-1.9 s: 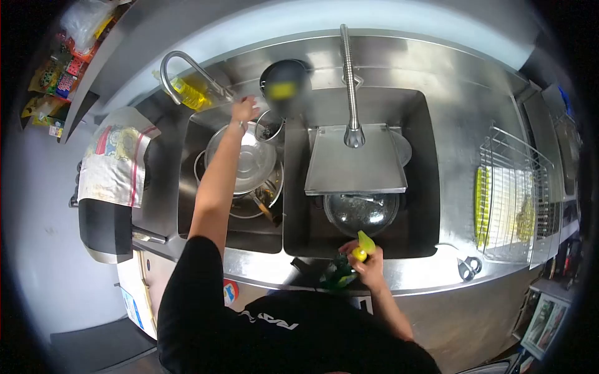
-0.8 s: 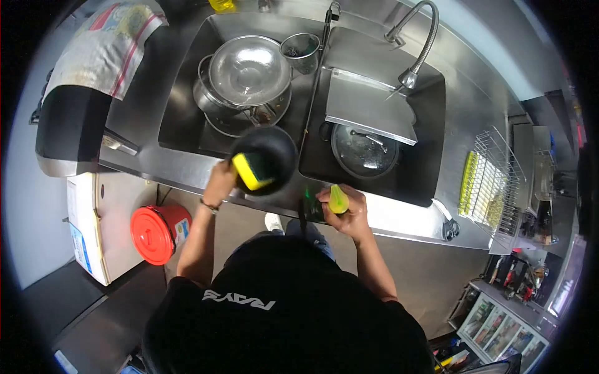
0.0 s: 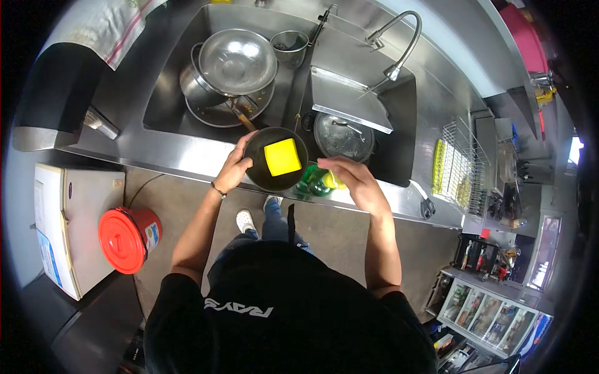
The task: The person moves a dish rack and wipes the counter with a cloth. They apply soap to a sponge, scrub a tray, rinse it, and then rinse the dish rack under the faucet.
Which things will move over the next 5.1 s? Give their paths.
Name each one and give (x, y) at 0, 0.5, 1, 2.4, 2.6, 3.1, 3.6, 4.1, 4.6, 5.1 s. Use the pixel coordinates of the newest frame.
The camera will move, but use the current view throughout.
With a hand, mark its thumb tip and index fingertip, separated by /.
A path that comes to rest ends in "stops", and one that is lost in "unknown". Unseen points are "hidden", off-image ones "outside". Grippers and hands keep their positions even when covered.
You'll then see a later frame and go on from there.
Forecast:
black bowl: (275, 159) (277, 156) (282, 152) (293, 142) (298, 141) (265, 145) (249, 155) stops
yellow sponge: (282, 157) (282, 156) (285, 152) (293, 137) (296, 136) (267, 142) (258, 152) stops
green dish soap bottle: (316, 181) (316, 181) (316, 181) (316, 181) (316, 181) (312, 179) (323, 159) (324, 111) (321, 123) (284, 117)
yellow soap pump: (333, 180) (330, 178) (327, 177) hidden hidden (335, 179) (357, 138) (392, 74) (348, 67) (303, 63)
left hand: (251, 160)/(257, 131) (252, 149)/(260, 128) (255, 143)/(263, 119) (265, 141)/(270, 109) (268, 140)/(272, 108) (238, 147)/(235, 125) (224, 158)/(212, 136) (310, 106)/(301, 91) (331, 125)/(337, 103) (292, 105)/(301, 94)
right hand: (335, 161)/(321, 157) (311, 137)/(318, 121) (325, 130)/(317, 129) (318, 131)/(333, 112) (321, 131)/(337, 112) (325, 172)/(336, 154) (356, 120)/(343, 136) (379, 44)/(372, 73) (327, 50)/(337, 76) (320, 73)/(318, 69)

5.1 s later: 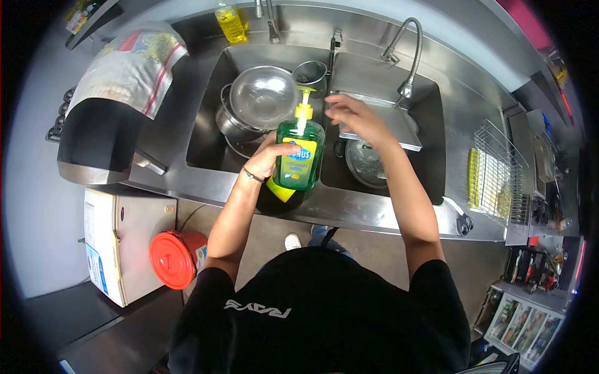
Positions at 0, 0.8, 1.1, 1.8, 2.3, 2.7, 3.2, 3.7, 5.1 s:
green dish soap bottle: (299, 154) (255, 177) (238, 198) (231, 207) (231, 207) (231, 207) (231, 207) (231, 208) (278, 163)
yellow soap pump: (304, 105) (293, 88) (354, 84) (375, 109) (364, 107) (361, 110) (357, 111) (355, 117) (284, 119)
left hand: (299, 146)/(309, 133) (260, 173)/(270, 153) (243, 201)/(256, 182) (241, 207)/(244, 204) (241, 207)/(241, 206) (241, 208)/(243, 206) (241, 208)/(243, 205) (240, 208)/(241, 206) (287, 158)/(284, 136)
right hand: (321, 111)/(323, 105) (289, 100)/(282, 85) (347, 89)/(342, 75) (367, 115)/(364, 103) (357, 113)/(354, 101) (353, 115)/(349, 102) (348, 117)/(345, 103) (346, 122)/(344, 109) (286, 134)/(289, 111)

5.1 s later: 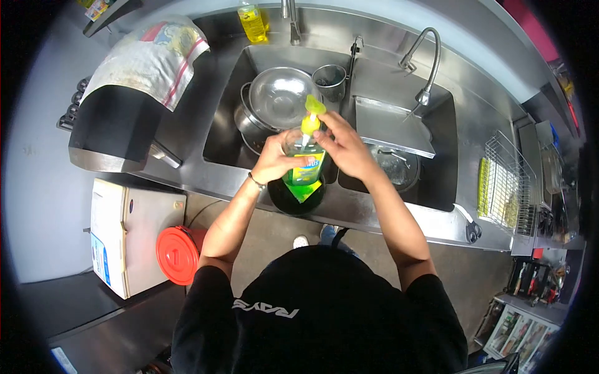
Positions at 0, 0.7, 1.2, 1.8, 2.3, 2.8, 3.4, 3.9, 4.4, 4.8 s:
green dish soap bottle: (304, 161) (311, 214) (336, 148) (322, 130) (318, 132) (318, 134) (314, 133) (304, 130) (272, 116) (227, 52)
yellow soap pump: (312, 118) (401, 145) (365, 84) (327, 75) (320, 75) (321, 79) (319, 85) (307, 85) (261, 82) (219, 38)
left hand: (312, 157)/(309, 135) (328, 246)/(341, 159) (351, 159)/(345, 113) (329, 117)/(327, 106) (323, 119)/(320, 109) (325, 121)/(323, 110) (323, 124)/(319, 111) (313, 122)/(305, 111) (277, 104)/(264, 95) (235, 46)/(218, 45)
right hand: (314, 133)/(317, 111) (347, 177)/(338, 143) (349, 114)/(354, 78) (323, 82)/(322, 77) (315, 81)/(316, 79) (313, 87)/(311, 76) (314, 92)/(311, 80) (301, 97)/(295, 85) (344, 138)/(340, 122) (310, 178)/(313, 161)

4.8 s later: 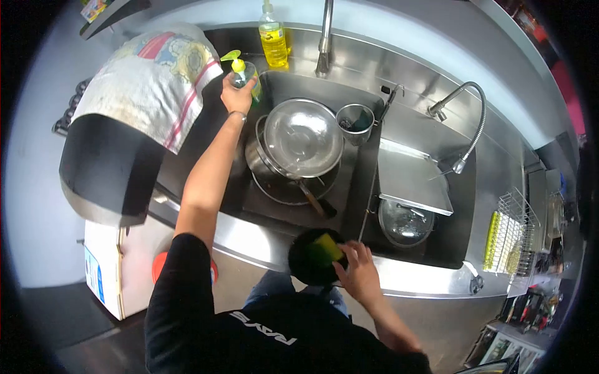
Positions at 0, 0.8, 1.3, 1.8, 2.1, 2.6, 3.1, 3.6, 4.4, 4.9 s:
black bowl: (317, 256) (322, 257) (321, 258) (320, 252) (317, 253) (317, 246) (329, 234) (330, 228) (414, 211) (431, 176)
yellow sponge: (327, 249) (321, 249) (332, 241) (329, 264) (314, 309) (341, 242) (324, 237) (352, 224) (407, 212) (423, 178)
green dish soap bottle: (245, 82) (251, 54) stops
yellow soap pump: (236, 63) (243, 36) stops
left hand: (256, 76)/(235, 72) (265, 87)/(255, 83) (302, 238)/(306, 235) (295, 247)/(309, 231) (285, 241)/(304, 225) (293, 239)/(311, 218) (304, 233)/(312, 212) (307, 232)/(313, 210) (407, 205)/(404, 206) (388, 239)/(385, 231)
right hand: (339, 259)/(344, 242) (317, 259)/(325, 236) (322, 239)/(326, 236) (311, 259)/(322, 228) (308, 268)/(311, 249) (328, 241)/(334, 211) (323, 246)/(323, 222) (339, 209)/(337, 215) (432, 218)/(426, 213) (444, 188)/(437, 185)

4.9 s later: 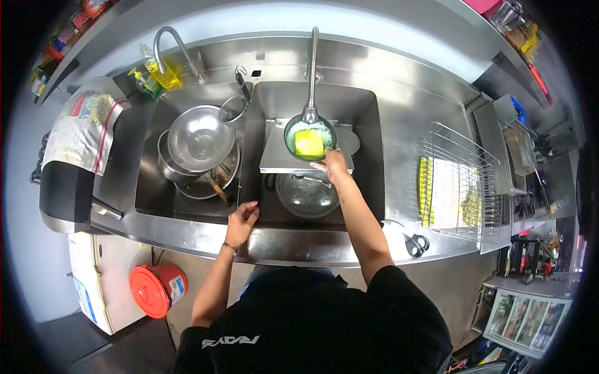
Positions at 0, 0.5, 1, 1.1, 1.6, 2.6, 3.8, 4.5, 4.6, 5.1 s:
black bowl: (310, 137) (305, 140) (307, 138) (308, 139) (310, 139) (388, 88) stops
yellow sponge: (309, 143) (305, 144) (307, 143) (308, 144) (311, 144) (386, 91) (388, 82) (324, 118) (271, 137) (269, 123)
square metal tray: (305, 148) (305, 148) (305, 148) (305, 148) (305, 148) (305, 148) (291, 168) (269, 147) (277, 147) (282, 153)
left hand: (257, 208)/(256, 201) (249, 213)/(250, 208) (249, 213)/(250, 207) (248, 212)/(249, 207) (247, 211)/(249, 207) (309, 157)/(312, 172) (266, 183)/(266, 186) (248, 159)/(238, 149) (254, 155)/(244, 145) (253, 160)/(245, 150)
right hand: (324, 145)/(320, 145) (320, 145)/(317, 145) (323, 144)/(320, 144) (323, 144)/(320, 144) (326, 145)/(325, 142) (389, 102)/(393, 103) (376, 81)/(385, 79) (320, 121)/(321, 118) (267, 138)/(271, 129) (267, 129)/(270, 129)

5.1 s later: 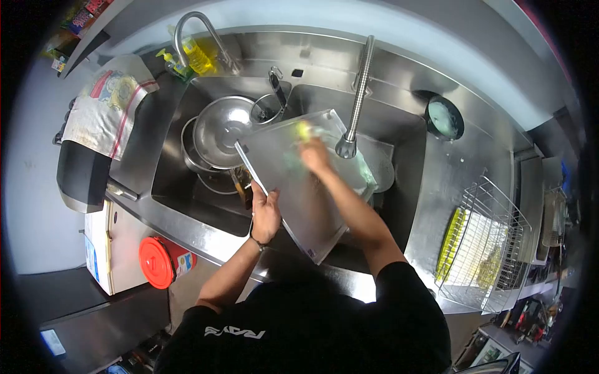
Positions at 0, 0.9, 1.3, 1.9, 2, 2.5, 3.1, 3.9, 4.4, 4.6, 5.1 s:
yellow sponge: (303, 132) (384, 155) (446, 123) (438, 117) stops
square metal tray: (307, 181) (315, 186) (325, 189) (332, 197) (333, 195) (333, 192) (333, 187) stops
dark green scouring pad: hidden hidden hidden hidden hidden (304, 156) (316, 178) (330, 185) (381, 181) (375, 184) (339, 144)
left hand: (273, 187)/(265, 173) (278, 195)/(273, 185) (293, 202)/(283, 190) (309, 204)/(298, 198) (309, 204)/(298, 196) (308, 203)/(304, 190) (307, 206)/(300, 192) stops
right hand: (299, 141)/(303, 140) (383, 159)/(392, 146) (422, 128)/(430, 124) (271, 108)/(274, 107) (274, 110)/(278, 109) (292, 146)/(307, 140) (316, 180)/(318, 167) (321, 198)/(326, 181) (363, 167)/(379, 169) (360, 170)/(376, 171) (331, 142)/(336, 139)

